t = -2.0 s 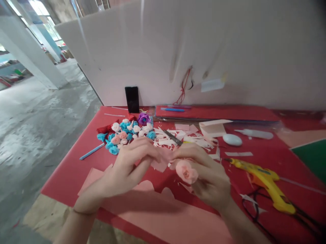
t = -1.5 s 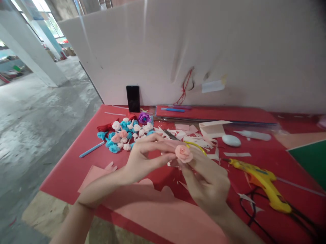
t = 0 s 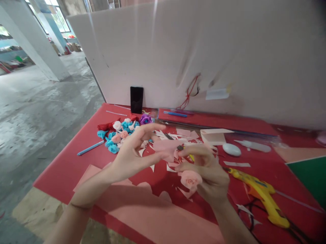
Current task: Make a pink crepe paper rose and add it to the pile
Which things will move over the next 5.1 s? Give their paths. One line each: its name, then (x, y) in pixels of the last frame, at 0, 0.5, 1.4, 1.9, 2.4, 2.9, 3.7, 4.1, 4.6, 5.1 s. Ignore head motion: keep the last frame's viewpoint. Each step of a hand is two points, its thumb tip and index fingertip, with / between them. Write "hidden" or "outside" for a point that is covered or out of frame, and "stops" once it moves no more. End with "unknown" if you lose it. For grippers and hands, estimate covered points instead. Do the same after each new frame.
pink crepe paper rose on wire stem: (191, 180) (184, 171) (191, 168) (184, 162) (180, 159) (182, 158) (186, 153) (186, 156) (181, 153) (181, 156)
pink crepe paper petal: (166, 149) (178, 160) (184, 159) (174, 154) (171, 153) (173, 151) (183, 167) (182, 167) (181, 168) (177, 159)
left hand: (168, 155)/(168, 132) (175, 161)/(174, 165) (184, 169)/(203, 160) (184, 166)/(190, 165) (180, 163)/(187, 163) (183, 162)/(186, 167) (185, 164)/(176, 160) (188, 167)/(176, 165) (182, 160)/(169, 160) (185, 165)/(183, 145)
right hand: (185, 168)/(172, 171) (177, 165)/(166, 168) (180, 162)/(169, 166) (178, 160)/(170, 169) (177, 159)/(180, 154) (178, 160)/(178, 166) (181, 162)/(183, 170) (179, 165)/(184, 174) (178, 165)/(176, 172) (177, 163)/(174, 171)

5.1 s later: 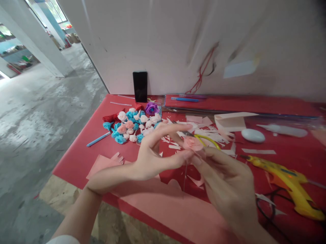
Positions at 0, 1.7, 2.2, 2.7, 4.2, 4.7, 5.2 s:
pink crepe paper rose on wire stem: (193, 144) (193, 157) (194, 158) (199, 170) (195, 165) (179, 165) (172, 167)
pink crepe paper petal: (187, 148) (188, 166) (192, 168) (188, 175) (182, 163) (193, 171) (185, 176)
left hand: (197, 154)/(195, 131) (189, 162)/(179, 163) unknown
right hand: (187, 152)/(184, 160) (195, 167)/(192, 175) (199, 168)/(194, 174) (202, 173)/(191, 179) (194, 168)/(187, 171) (199, 175)/(189, 184) (200, 173)/(186, 183)

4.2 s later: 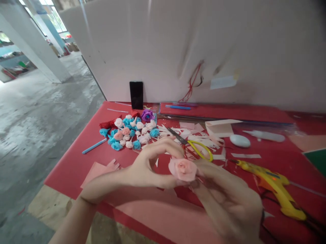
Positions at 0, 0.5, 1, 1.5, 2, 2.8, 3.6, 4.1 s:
pink crepe paper rose on wire stem: (184, 169) (171, 170) (165, 171) (165, 173) (165, 173) (164, 170) (169, 166) (172, 164)
pink crepe paper petal: (174, 167) (184, 175) (177, 180) (176, 181) (179, 179) hidden hidden hidden
left hand: (192, 184)/(181, 170) (187, 180)/(176, 174) (179, 183)/(176, 179) (177, 182)/(175, 180) (178, 181)/(176, 179) (182, 176)/(173, 176) (185, 186)/(181, 174) (188, 169)/(179, 171)
right hand: (184, 172)/(177, 174) (189, 178)/(180, 187) (190, 177)/(178, 186) (184, 177)/(187, 198) (182, 174)/(178, 189) (189, 179)/(175, 189) (192, 175)/(174, 175) (186, 172)/(175, 179)

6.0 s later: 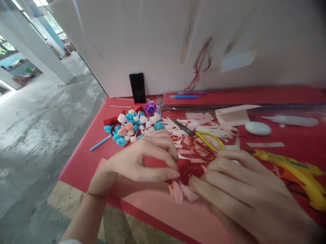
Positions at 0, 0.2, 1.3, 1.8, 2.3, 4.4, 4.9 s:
pink crepe paper rose on wire stem: (177, 192) (178, 194) (178, 193) (178, 189) (178, 191) (182, 202) (178, 195)
left hand: (182, 178)/(172, 182) (182, 186)/(172, 186) (183, 190)/(176, 191) (182, 188)/(177, 186) (182, 192)/(177, 190) (196, 205)/(186, 200) (192, 213)/(184, 205)
right hand: (203, 191)/(181, 189) (205, 191)/(185, 188) (208, 186)/(186, 191) (209, 185)/(192, 194) (206, 189)/(187, 195) unknown

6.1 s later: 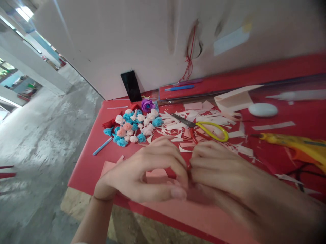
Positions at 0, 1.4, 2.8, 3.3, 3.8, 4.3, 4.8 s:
pink crepe paper rose on wire stem: (175, 184) (179, 191) (173, 137) (177, 144) (179, 141) (179, 145) (197, 172)
left hand: (193, 201)/(183, 190) (176, 169)/(177, 176) (177, 143)/(171, 145) (181, 149)/(180, 152) (180, 150)/(177, 149) (179, 148)/(173, 154) (193, 176)/(189, 170)
right hand: (196, 179)/(187, 201) (196, 170)/(187, 191) (177, 146)/(174, 159) (187, 147)/(171, 150) (173, 143)/(181, 168) (180, 147)/(169, 155) (188, 154)/(173, 156)

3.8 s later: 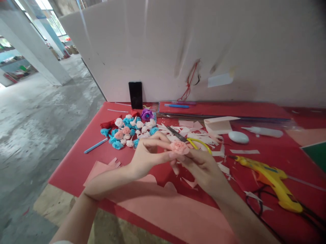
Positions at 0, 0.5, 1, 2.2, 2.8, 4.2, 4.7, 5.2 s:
pink crepe paper rose on wire stem: (179, 148) (178, 151) (192, 174) (184, 180) (180, 176) (178, 157) stops
left hand: (180, 155)/(177, 154) (179, 153)/(173, 158) (188, 176)/(186, 171) (181, 173)/(188, 177) (179, 166)/(183, 174) unknown
right hand: (175, 149)/(178, 171) (178, 154)/(169, 159) (185, 160)/(172, 160) (183, 163)/(171, 159) (182, 163)/(169, 161) (185, 165)/(180, 173) (182, 165)/(176, 167) (186, 166)/(179, 169)

